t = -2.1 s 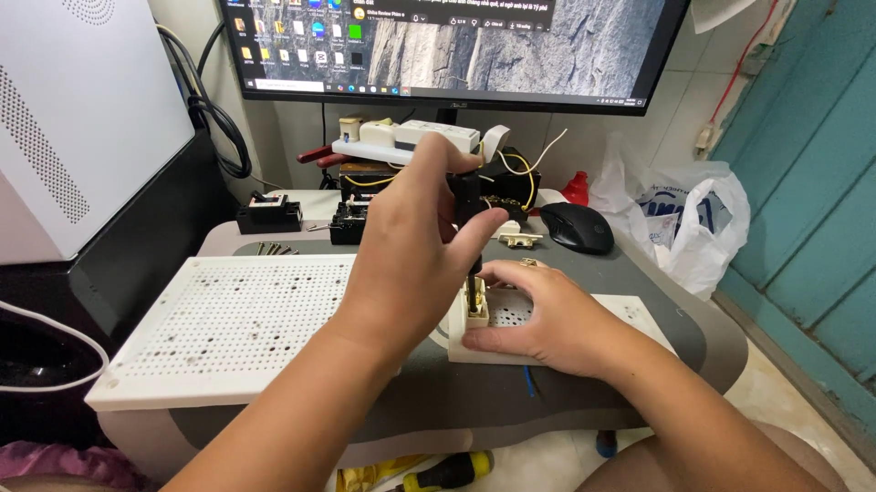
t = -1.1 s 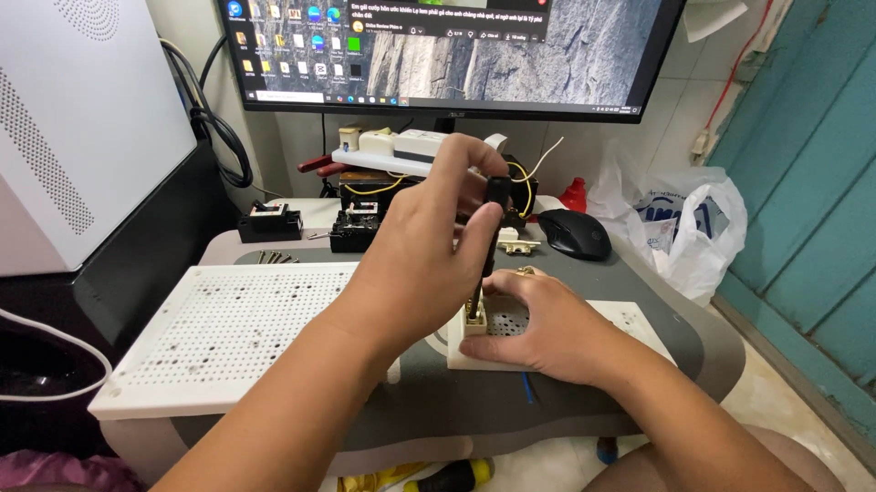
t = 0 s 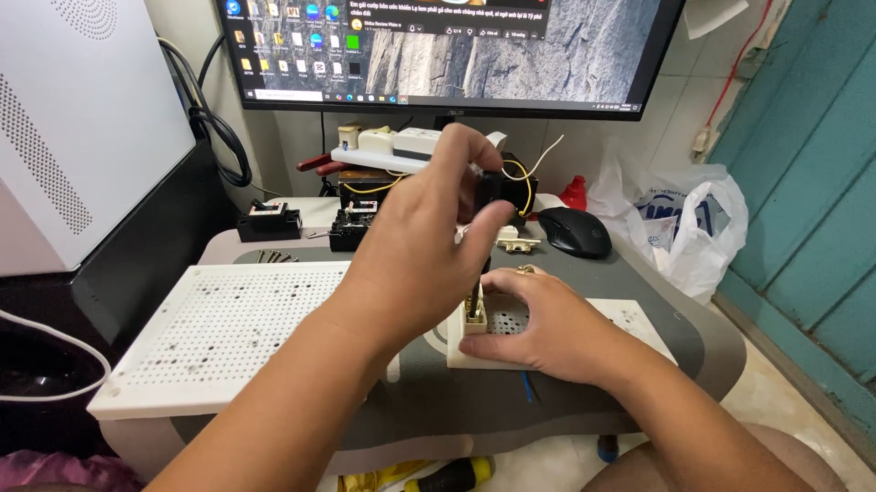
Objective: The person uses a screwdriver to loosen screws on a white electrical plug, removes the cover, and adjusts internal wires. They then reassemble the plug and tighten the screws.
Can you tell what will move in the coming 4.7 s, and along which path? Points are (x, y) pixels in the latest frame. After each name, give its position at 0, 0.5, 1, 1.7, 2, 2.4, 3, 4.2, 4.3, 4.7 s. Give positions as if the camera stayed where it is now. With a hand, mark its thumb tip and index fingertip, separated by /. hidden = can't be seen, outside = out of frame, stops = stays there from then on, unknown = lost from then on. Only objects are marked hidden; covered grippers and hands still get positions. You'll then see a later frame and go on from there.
black-handled screwdriver: (482, 235) (482, 236) (483, 223) (491, 224) (484, 221) (486, 219) (480, 217) (486, 199) (481, 196) (486, 201)
cream plug housing with brass terminals and white wire: (474, 314) (473, 315) (473, 307) (476, 303) (475, 299) (475, 299) (475, 294) (479, 273) stops
narrow white perforated board: (561, 335) (561, 335) (561, 335) (561, 335) (561, 335) (561, 335) (561, 335) (554, 320) stops
short blue wire: (527, 384) (527, 384) (527, 384) (527, 384) (527, 384) (527, 384) (527, 384) (510, 356) stops
left hand: (502, 213)/(490, 175) (505, 214)/(486, 177) (504, 202)/(495, 167) (497, 206)/(502, 162) (502, 206)/(489, 161) (487, 200)/(492, 158) (499, 200)/(486, 160) (496, 188)/(486, 140) (500, 181)/(480, 135) (502, 189)/(484, 143)
right hand: (463, 348)/(464, 299) (462, 345)/(465, 299) (459, 338)/(461, 300) (460, 330)/(476, 308) (460, 328)/(470, 302) (461, 327)/(471, 298) (460, 320)/(465, 303) (458, 299)/(464, 271) (459, 293)/(468, 270) (458, 295)/(469, 261)

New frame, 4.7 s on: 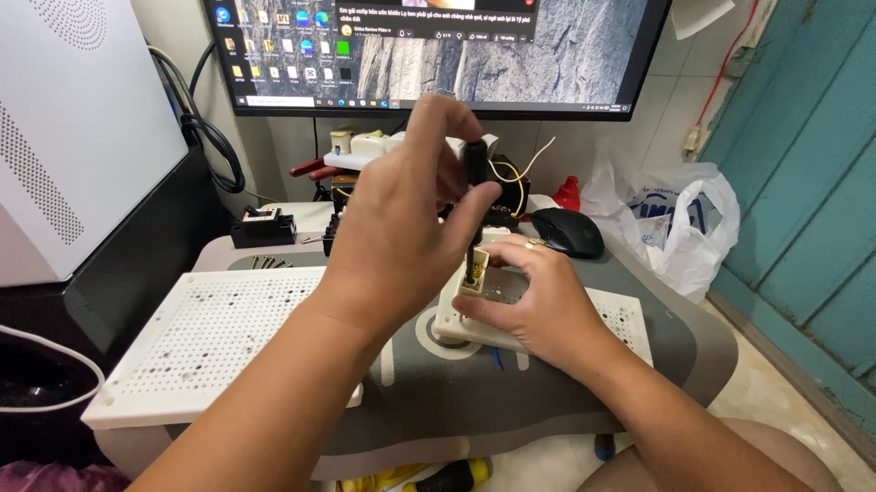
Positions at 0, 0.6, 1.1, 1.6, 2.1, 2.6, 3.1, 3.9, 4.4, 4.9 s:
black-handled screwdriver: (474, 205) (458, 183) hidden hidden hidden hidden hidden (419, 245) (432, 241) (431, 247)
cream plug housing with brass terminals and white wire: (474, 273) (475, 267) (507, 207) (498, 214) (539, 171) (533, 163) (474, 239) (480, 249) (487, 252) (492, 253)
narrow white perforated board: (545, 320) (544, 317) (554, 291) (547, 288) (569, 322) (556, 325) stops
short blue wire: (497, 358) (499, 357) (484, 300) (462, 305) (496, 233) (491, 241) (495, 238) (501, 234) hidden hidden
left hand: (489, 192)/(470, 147) (470, 164)/(442, 122) (470, 241)/(452, 263) (449, 258)/(432, 284) (449, 285)/(428, 314) (452, 217)/(445, 232) (461, 247)/(476, 239) (464, 240)/(479, 237) (475, 242)/(486, 235) (477, 246)/(493, 236)
right hand: (449, 298)/(461, 264) (460, 288)/(462, 266) (495, 213)/(498, 206) (492, 212)/(486, 204) (530, 181)/(528, 165) (529, 192)/(526, 155) (480, 268)/(471, 212) (491, 250)/(500, 227) (506, 257)/(509, 243) (513, 251)/(505, 236)

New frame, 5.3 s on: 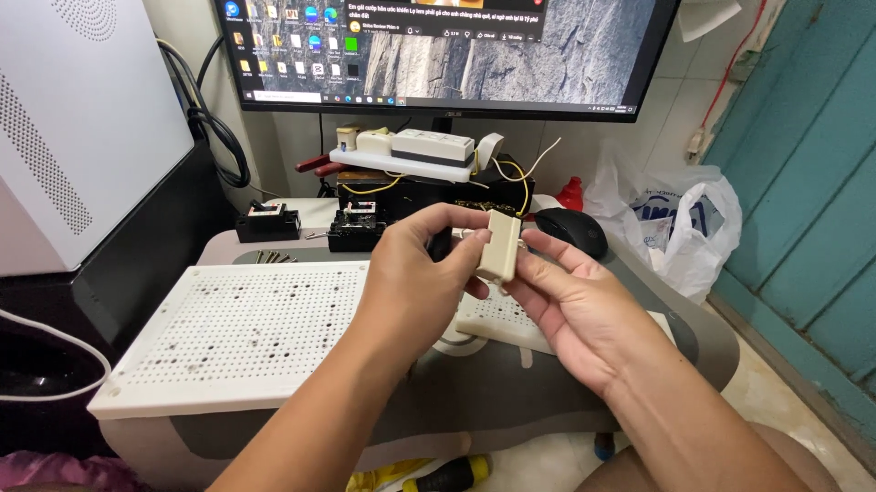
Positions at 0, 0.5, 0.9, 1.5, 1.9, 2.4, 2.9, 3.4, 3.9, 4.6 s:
black-handled screwdriver: (439, 245) (449, 245) (444, 241) (432, 245) (436, 243) (446, 226) (457, 206) (471, 183) (441, 218) (411, 215)
cream plug housing with brass terminals and white wire: (500, 247) (516, 244) (516, 242) (507, 246) (511, 248) (548, 244) (604, 235) (570, 200) (559, 225) (555, 258)
short blue wire: hidden hidden (492, 287) hidden hidden hidden (517, 207) (525, 191) (469, 259) (482, 266)
left hand: (485, 234)/(498, 230) (506, 240)/(514, 229) (504, 236)/(508, 229) (493, 251)/(500, 246) (491, 261)/(497, 248) (423, 238)/(429, 238) (481, 185)/(480, 186) (515, 186)/(504, 220) (488, 230)/(476, 261) (418, 185)/(430, 115)
right hand: (519, 255)/(525, 234) (536, 243)/(515, 229) (525, 248)/(504, 231) (524, 249)/(497, 232) (526, 249)/(500, 230) (560, 213)/(524, 220) (591, 216)/(542, 210) (554, 213)/(533, 228) (519, 230)/(494, 208) (530, 230)/(500, 219)

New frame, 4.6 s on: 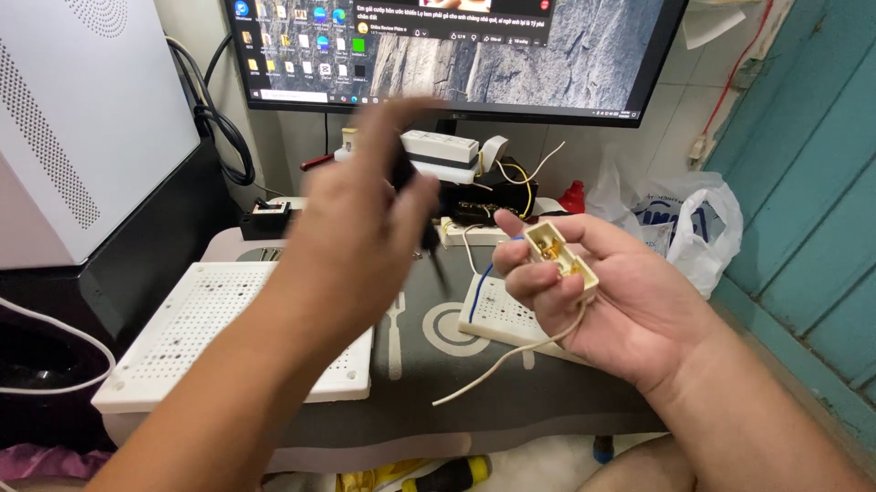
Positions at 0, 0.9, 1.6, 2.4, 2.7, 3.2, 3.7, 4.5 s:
black-handled screwdriver: (420, 216) (471, 201) (468, 251) (490, 252) (472, 271) (474, 296) (478, 290) (484, 293)
cream plug housing with brass terminals and white wire: (561, 261) (542, 284) (566, 270) (579, 266) (576, 257) (548, 265) (547, 260) (544, 278)
short blue wire: (489, 268) hidden (546, 227) (557, 206) (554, 196) (523, 218) (524, 212) (520, 230)
left hand: (428, 186)/(441, 117) (474, 185)/(471, 148) (484, 252)/(455, 260) (490, 274)/(478, 250) (483, 260)/(466, 298) (489, 297)/(451, 328) (492, 286)/(462, 318) (505, 290)/(499, 309)
right hand: (536, 232)/(507, 221) (519, 235)/(513, 239) (558, 236)/(524, 204) (588, 217)/(530, 180) (580, 223)/(530, 173) (543, 228)/(500, 206) (549, 219)/(504, 202) (537, 230)/(500, 217)

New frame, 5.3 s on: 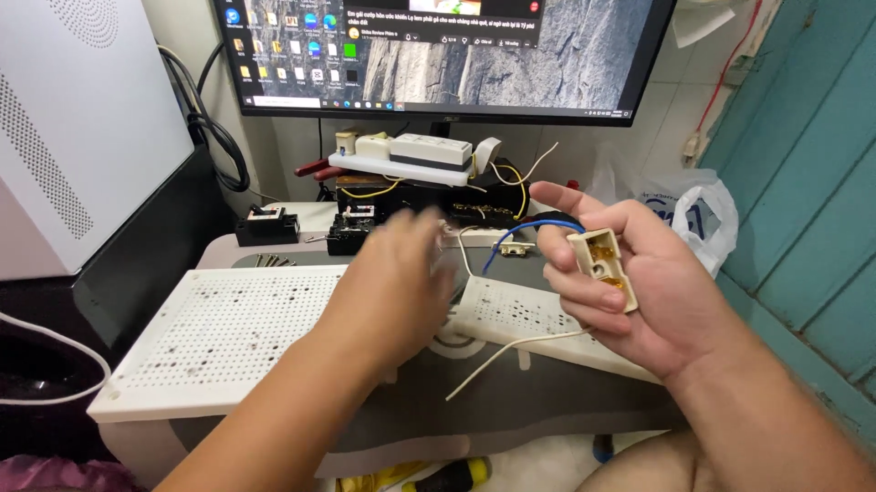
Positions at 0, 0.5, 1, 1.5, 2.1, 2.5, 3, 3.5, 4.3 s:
black-handled screwdriver: hidden hidden hidden hidden (407, 353) hidden hidden hidden (436, 311)
cream plug housing with brass terminals and white wire: (604, 269) (572, 276) (557, 256) (577, 229) (562, 252) (562, 260) (589, 194) (573, 214) (586, 252)
short blue wire: (517, 228) (524, 241) (483, 260) (503, 222) (477, 235) (467, 248) (500, 185) (484, 206) (502, 234)
left hand: (445, 270)/(439, 246) (522, 243)/(519, 263) (520, 236)/(518, 273) (527, 210)/(524, 253) (519, 238)/(503, 288) (513, 256)/(496, 296) (528, 183)/(531, 219) (507, 205)/(512, 238) (439, 324)/(407, 317)
right hand: (585, 227)/(539, 198) (556, 206)/(533, 235) (545, 262)/(512, 252) (572, 244)/(559, 229) (526, 269)/(539, 256) (518, 278)/(534, 269) (565, 211)/(591, 202) (561, 227)/(540, 204) (593, 221)/(530, 201)

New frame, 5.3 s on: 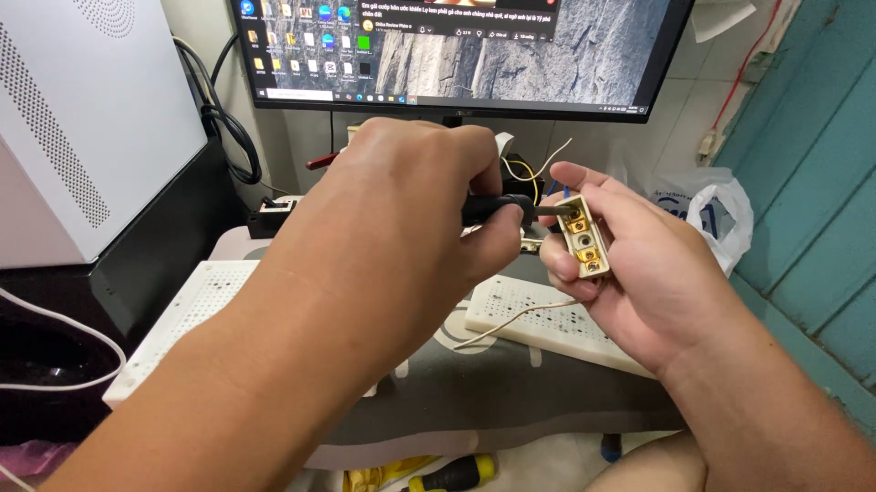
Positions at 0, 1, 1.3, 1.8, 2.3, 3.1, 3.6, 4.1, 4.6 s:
black-handled screwdriver: (495, 210) (492, 244) (490, 251) (488, 255) (416, 276) (408, 342) hidden hidden hidden
cream plug housing with brass terminals and white wire: (582, 238) (569, 254) (564, 259) (566, 264) (617, 230) (589, 230) (580, 198) (598, 177) (595, 205)
short blue wire: (567, 191) (562, 182) (557, 188) (558, 199) (541, 198) (502, 206) (504, 164) (499, 130) (502, 156)
left hand: (507, 213)/(478, 210) (509, 253)/(493, 242) (508, 235)/(490, 262) (508, 256)/(497, 262) (412, 284)/(413, 279) (542, 195)/(523, 240) (530, 163)/(530, 202) (514, 113)/(517, 151) (523, 140)/(524, 175)
right hand: (582, 191)/(549, 174) (580, 202)/(538, 192) (574, 209)/(533, 199) (575, 218)/(539, 205) (600, 214)/(573, 180) (591, 237)/(560, 203) (603, 174)/(553, 185) (622, 150)/(581, 152) (567, 151)/(546, 148)

